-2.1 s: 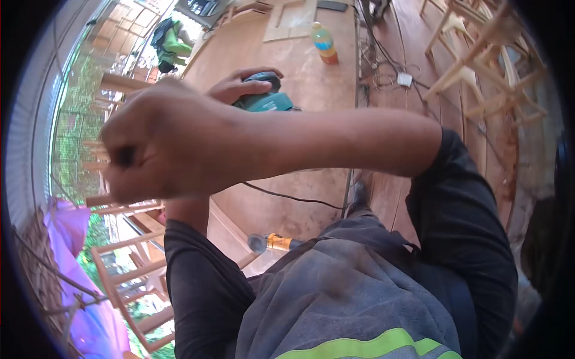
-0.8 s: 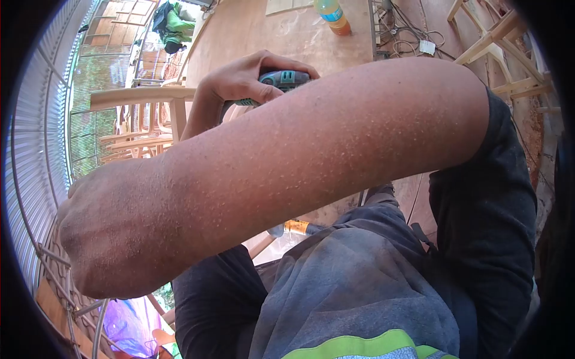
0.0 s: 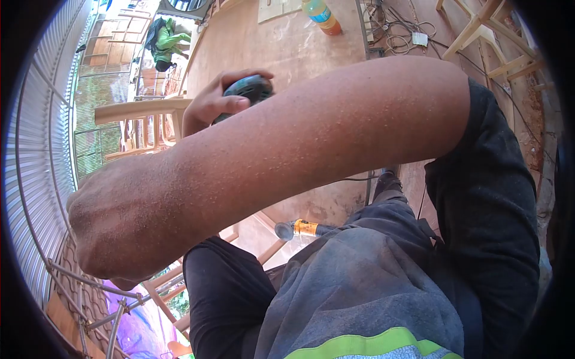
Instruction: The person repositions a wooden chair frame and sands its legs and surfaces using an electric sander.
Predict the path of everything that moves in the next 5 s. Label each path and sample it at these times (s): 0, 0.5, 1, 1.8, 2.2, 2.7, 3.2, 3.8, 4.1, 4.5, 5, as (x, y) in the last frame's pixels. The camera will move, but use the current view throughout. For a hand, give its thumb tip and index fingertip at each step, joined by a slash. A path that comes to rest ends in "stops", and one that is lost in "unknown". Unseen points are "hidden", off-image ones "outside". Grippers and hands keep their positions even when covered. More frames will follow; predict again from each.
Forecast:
teal electric palm sander: (248, 92) (247, 92) (244, 216) (231, 197) (260, 248) (271, 222) (286, 210) (277, 207) (283, 207) (303, 198) (317, 194)
wooden chair frame with crossed braces: (166, 108) (167, 110) (175, 152) (191, 206) (196, 195) (204, 195) (201, 191) (193, 192) (199, 166) (190, 185) (190, 185)
left hand: (245, 105)/(270, 79) (244, 114)/(270, 85) (213, 180)/(216, 157) (203, 200)/(213, 184) (249, 244)/(243, 229) (259, 230)/(264, 227) (271, 219)/(277, 219) (267, 217)/(271, 219) (275, 215)/(275, 218) (293, 206)/(294, 209) (309, 197)/(305, 201)
right hand: (118, 257)/(120, 246) (132, 256)/(142, 244) (120, 267)/(128, 251) (109, 247)/(118, 223) (114, 278)/(81, 183) (277, 179)/(268, 160) (293, 177)/(291, 158) (289, 164)/(292, 144) (269, 104)/(277, 88) (310, 229)/(301, 207) (319, 226)/(309, 202)

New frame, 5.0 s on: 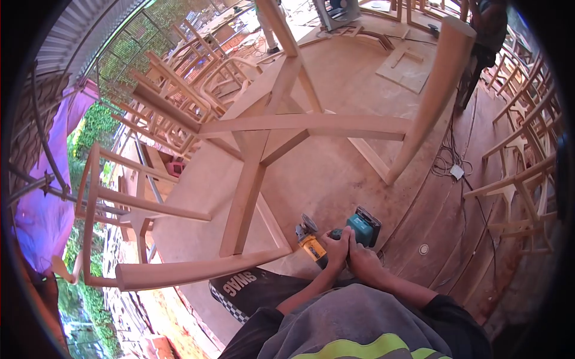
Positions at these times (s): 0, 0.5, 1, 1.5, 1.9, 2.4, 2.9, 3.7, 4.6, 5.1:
teal electric palm sander: (359, 229) (362, 234) (363, 234) (358, 224) (361, 229) (376, 228) (374, 235) (357, 214) (350, 218) (340, 222)
left hand: (345, 228)/(331, 231) (349, 232)/(333, 233) (351, 233)/(336, 232) (355, 233)/(341, 217) (363, 240)/(348, 219) (378, 257)/(365, 228) (379, 263)/(372, 234) (225, 275)/(199, 279) (241, 250)/(219, 247) (237, 250)/(222, 246)
right hand: (349, 257)/(356, 231) (351, 262)/(357, 238) (352, 263)/(357, 238) (358, 246)/(368, 218) (359, 248)/(372, 217) (371, 257)/(393, 223) (373, 259)/(391, 231) (355, 222)/(360, 209) (353, 229)/(359, 201) (340, 223)/(339, 212)

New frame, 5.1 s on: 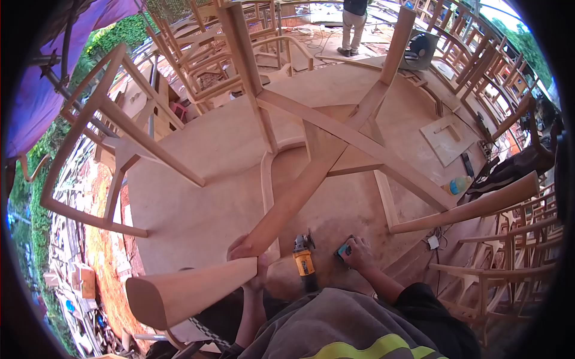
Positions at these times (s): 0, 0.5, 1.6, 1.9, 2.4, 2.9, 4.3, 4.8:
wooden chair frame with crossed braces: (345, 135) (353, 134) (342, 132) (338, 133) (331, 136) (293, 198) (356, 86) (387, 96)
left hand: (263, 254)/(248, 244) (252, 257)/(237, 245) (320, 215)/(304, 204) (355, 231)/(340, 218) (370, 220)/(351, 207) (256, 251)/(226, 244) (294, 164)/(286, 156) (453, 233)/(454, 178)
right hand: (345, 252)/(349, 241) (349, 253)/(353, 244) (347, 245)/(351, 243) (347, 244)/(350, 241) (348, 249)/(352, 247) (344, 245)/(346, 242) (453, 129)/(464, 131) (423, 200)/(434, 179)

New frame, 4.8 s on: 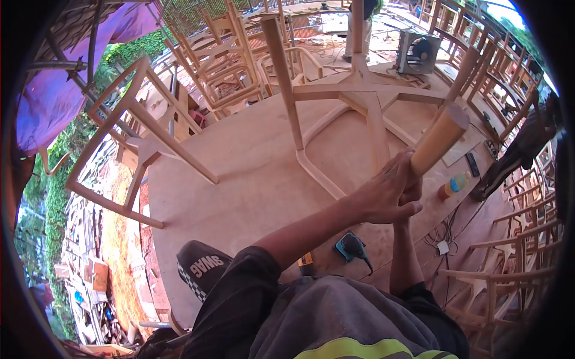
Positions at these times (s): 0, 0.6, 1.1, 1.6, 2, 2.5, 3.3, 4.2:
wooden chair frame with crossed braces: (367, 93) (384, 100) (363, 97) (356, 114) (359, 118) (335, 128) (333, 134) (330, 131)
left hand: (418, 205)/(415, 154) (289, 68)/(280, 53) (375, 135)/(359, 102) (305, 139)/(288, 93) (247, 72)/(243, 70) (247, 168)/(239, 157) (258, 175)/(243, 173) (252, 187)/(227, 177)
right hand: (394, 180)/(409, 163) (447, 199)/(455, 199) (448, 122)/(456, 125) (386, 195)/(414, 189) (407, 183)/(423, 184) (410, 178)/(419, 176) (420, 191)/(428, 193) (413, 198)/(430, 186)

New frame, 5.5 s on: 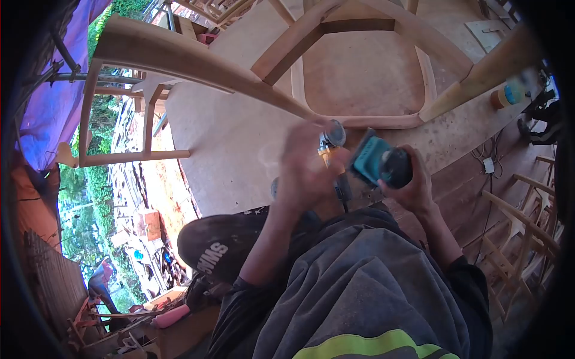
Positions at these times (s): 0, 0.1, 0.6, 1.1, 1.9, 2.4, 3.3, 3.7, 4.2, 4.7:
teal electric palm sander: (379, 162) (370, 164) (351, 162) (337, 126) (269, 40) (284, 43) (267, 49) (262, 38) (269, 37) (284, 55)
wooden chair frame with crossed braces: (346, 9) (346, 9) (346, 9) (346, 9) outside outside outside outside outside outside
left hand: (343, 154)/(328, 125) (370, 176)/(362, 151) (356, 199)/(350, 172) (281, 198)/(229, 99) (121, 58)/(117, 27) (128, 54)/(121, 35) (118, 60)/(124, 33) (124, 62)/(129, 32) (130, 57)/(129, 34) (134, 53)/(127, 37)
right hand: (386, 182)/(401, 147) (373, 190)/(390, 150) (350, 199)/(378, 153) (344, 159)/(366, 98) (265, 6)/(271, 24) (269, 15)/(274, 34) (266, 13)/(272, 32) (249, 3)/(258, 24) (250, 4)/(259, 24) (277, 24)/(282, 42)

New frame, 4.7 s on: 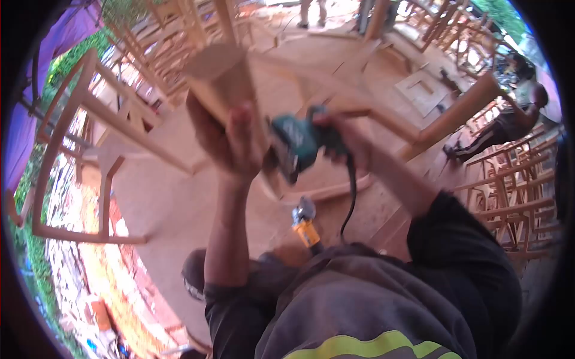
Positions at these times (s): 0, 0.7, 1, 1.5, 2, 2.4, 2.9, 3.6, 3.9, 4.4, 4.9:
teal electric palm sander: (298, 141) (302, 140) (301, 139) (288, 128) (281, 101) (375, 175) (358, 201) (396, 212) (401, 223) (394, 234) (413, 229)
wooden chair frame with crossed braces: (337, 90) (364, 87) (363, 88) (364, 92) (367, 92) (348, 83) (338, 83) (358, 41) (354, 46) (375, 70) (377, 67)
left hand: (237, 106)/(197, 77) (229, 105)/(205, 72) (222, 106)/(187, 83) (242, 103)/(204, 68) (246, 98)/(203, 64) (279, 167)/(239, 140) (272, 153)/(252, 152) (355, 44)/(325, 22) (390, 71)/(379, 58) (350, 111)/(330, 99) (334, 98)/(313, 78)
right hand: (315, 116)/(311, 131) (329, 123)/(320, 131) (327, 119)/(319, 123) (304, 101)/(302, 115) (306, 71)/(292, 86) (401, 163)/(386, 143) (362, 202)/(367, 181) (400, 215)/(407, 198) (406, 224)/(415, 209) (398, 235)/(406, 218) (416, 231)/(426, 217)

